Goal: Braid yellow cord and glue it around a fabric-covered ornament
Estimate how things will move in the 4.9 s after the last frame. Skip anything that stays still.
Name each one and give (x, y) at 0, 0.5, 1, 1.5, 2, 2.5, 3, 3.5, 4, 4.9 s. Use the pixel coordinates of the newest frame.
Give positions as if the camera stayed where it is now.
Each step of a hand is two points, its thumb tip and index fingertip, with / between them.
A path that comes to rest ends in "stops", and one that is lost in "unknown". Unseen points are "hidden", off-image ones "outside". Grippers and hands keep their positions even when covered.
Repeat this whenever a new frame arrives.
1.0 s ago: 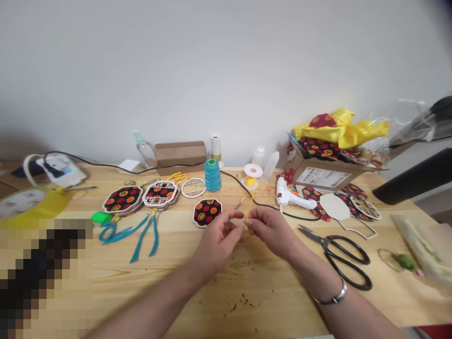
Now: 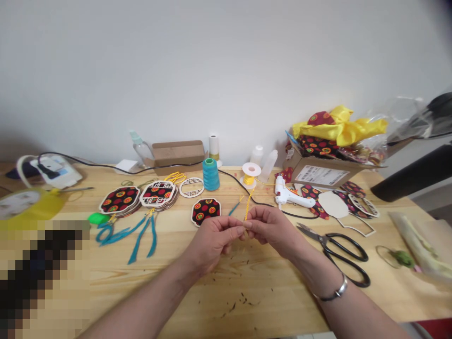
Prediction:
yellow braided cord: (246, 218) (237, 214) (234, 214) (238, 211) (247, 214) (247, 215) (248, 214) (248, 215) (246, 218) (245, 219)
left hand: (246, 228)/(248, 229) (238, 216)/(239, 221) (236, 215)/(237, 222) (238, 216)/(236, 220) (242, 222)/(245, 226) (244, 223)/(245, 231) (242, 221)/(243, 225) (243, 236)/(250, 238) (247, 232)/(244, 222) (247, 228)/(247, 233)
right hand: (242, 222)/(247, 227) (249, 217)/(251, 227) (242, 242)/(237, 248) (246, 212)/(245, 217) (240, 217)/(247, 222) (245, 217)/(247, 223) (248, 218)/(253, 226) (248, 218)/(249, 224) (247, 221)/(251, 228) (247, 226)/(249, 230)

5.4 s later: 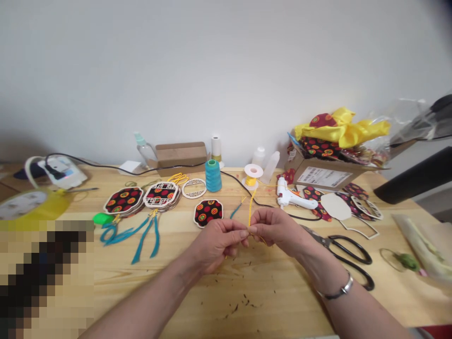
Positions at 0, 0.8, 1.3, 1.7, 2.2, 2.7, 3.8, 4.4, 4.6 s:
yellow braided cord: (249, 222) (250, 222) (240, 216) (237, 215) (245, 216) (251, 214) stops
left hand: (250, 232)/(249, 237) (250, 229)/(250, 235) (241, 219)/(243, 225) (238, 214)/(241, 222) (245, 223)/(248, 223) (247, 223)/(251, 224) (245, 221)/(246, 225) (253, 238)/(252, 245) (252, 235)/(245, 240)
right hand: (247, 228)/(255, 229) (248, 228)/(254, 230) (252, 218)/(260, 229) (245, 248)/(238, 251) (243, 218)/(246, 223) (245, 218)/(253, 225) (252, 217)/(253, 224) (249, 216)/(251, 224) (248, 219)/(251, 225)

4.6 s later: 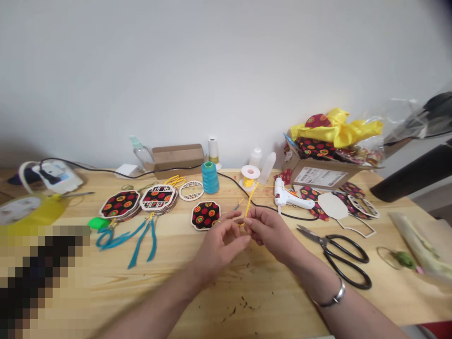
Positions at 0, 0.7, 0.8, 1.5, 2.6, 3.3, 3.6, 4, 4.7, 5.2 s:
yellow braided cord: (246, 216) (244, 218) (243, 218) (244, 219) (237, 215) (235, 216) (233, 213) (232, 214) (238, 215) (247, 216)
left hand: (248, 237)/(241, 242) (244, 227)/(247, 232) (244, 227)/(247, 231) (243, 229)/(245, 232) (238, 221)/(239, 226) (237, 220)/(239, 224) (234, 218)/(237, 222) (235, 217)/(237, 221) (239, 221)/(240, 222) (244, 225)/(248, 227)
right hand: (244, 221)/(248, 227) (245, 224)/(246, 230) (244, 223)/(246, 230) (243, 225)/(246, 230) (248, 216)/(248, 228) (246, 225)/(237, 220) (250, 215)/(253, 224) (239, 240)/(234, 244) (242, 217)/(240, 221) (241, 219)/(248, 226)

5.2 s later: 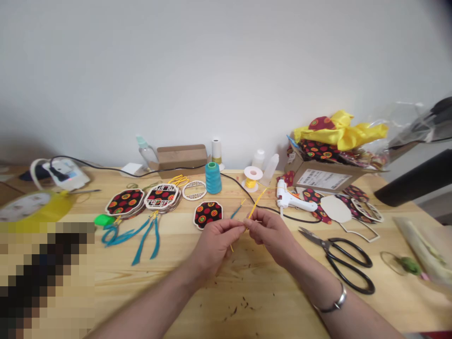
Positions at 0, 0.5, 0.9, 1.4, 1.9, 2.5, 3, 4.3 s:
yellow braided cord: (249, 217) (249, 216) (249, 217) (254, 212) (250, 217) (247, 218) (247, 221) (238, 215)
left hand: (246, 226)/(250, 227) (245, 225)/(248, 228) (244, 224)/(247, 228) (242, 225)/(243, 231) (248, 239)/(249, 245) (248, 229)/(253, 225) (247, 232)/(250, 234) (239, 219)/(242, 222)
right hand: (244, 219)/(251, 227) (244, 220)/(249, 228) (246, 222)/(252, 229) (254, 215)/(255, 221) (247, 220)/(252, 224) (247, 224)/(248, 230) (246, 226)/(251, 231) (240, 239)/(240, 243)

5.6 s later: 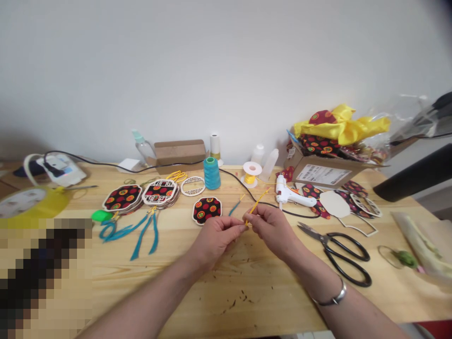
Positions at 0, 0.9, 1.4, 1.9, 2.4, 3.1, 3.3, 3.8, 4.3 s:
yellow braided cord: (250, 214) (251, 210) (252, 210) (248, 213) (246, 215) (246, 216) (247, 216) (247, 217) (240, 213)
left hand: (248, 225)/(249, 231) (243, 220)/(242, 228) (243, 231)/(250, 231) (246, 233)/(253, 237) (246, 229)/(241, 218) (245, 225)/(248, 228) (246, 225)/(247, 230) (247, 226)/(249, 231) (242, 219)/(242, 223)

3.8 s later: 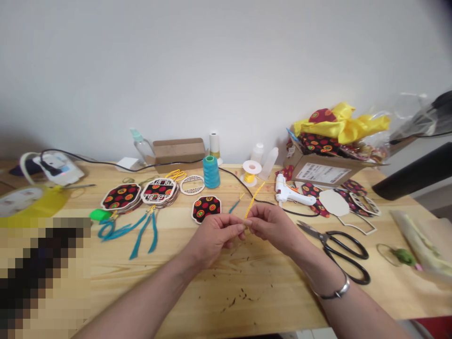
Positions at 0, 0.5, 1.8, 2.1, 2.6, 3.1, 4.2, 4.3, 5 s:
left hand: (246, 225)/(248, 230) (241, 217)/(242, 222) (239, 217)/(238, 220) (244, 225)/(245, 228) (248, 231)/(245, 237) (242, 218)/(240, 226) (244, 220)/(243, 226) stops
right hand: (244, 220)/(251, 226) (247, 215)/(243, 216) (244, 215)/(243, 221) (240, 217)/(245, 224) (258, 198)/(264, 211) (241, 214)/(241, 220) (245, 219)/(249, 224) (245, 219)/(252, 225) (251, 213)/(252, 219)

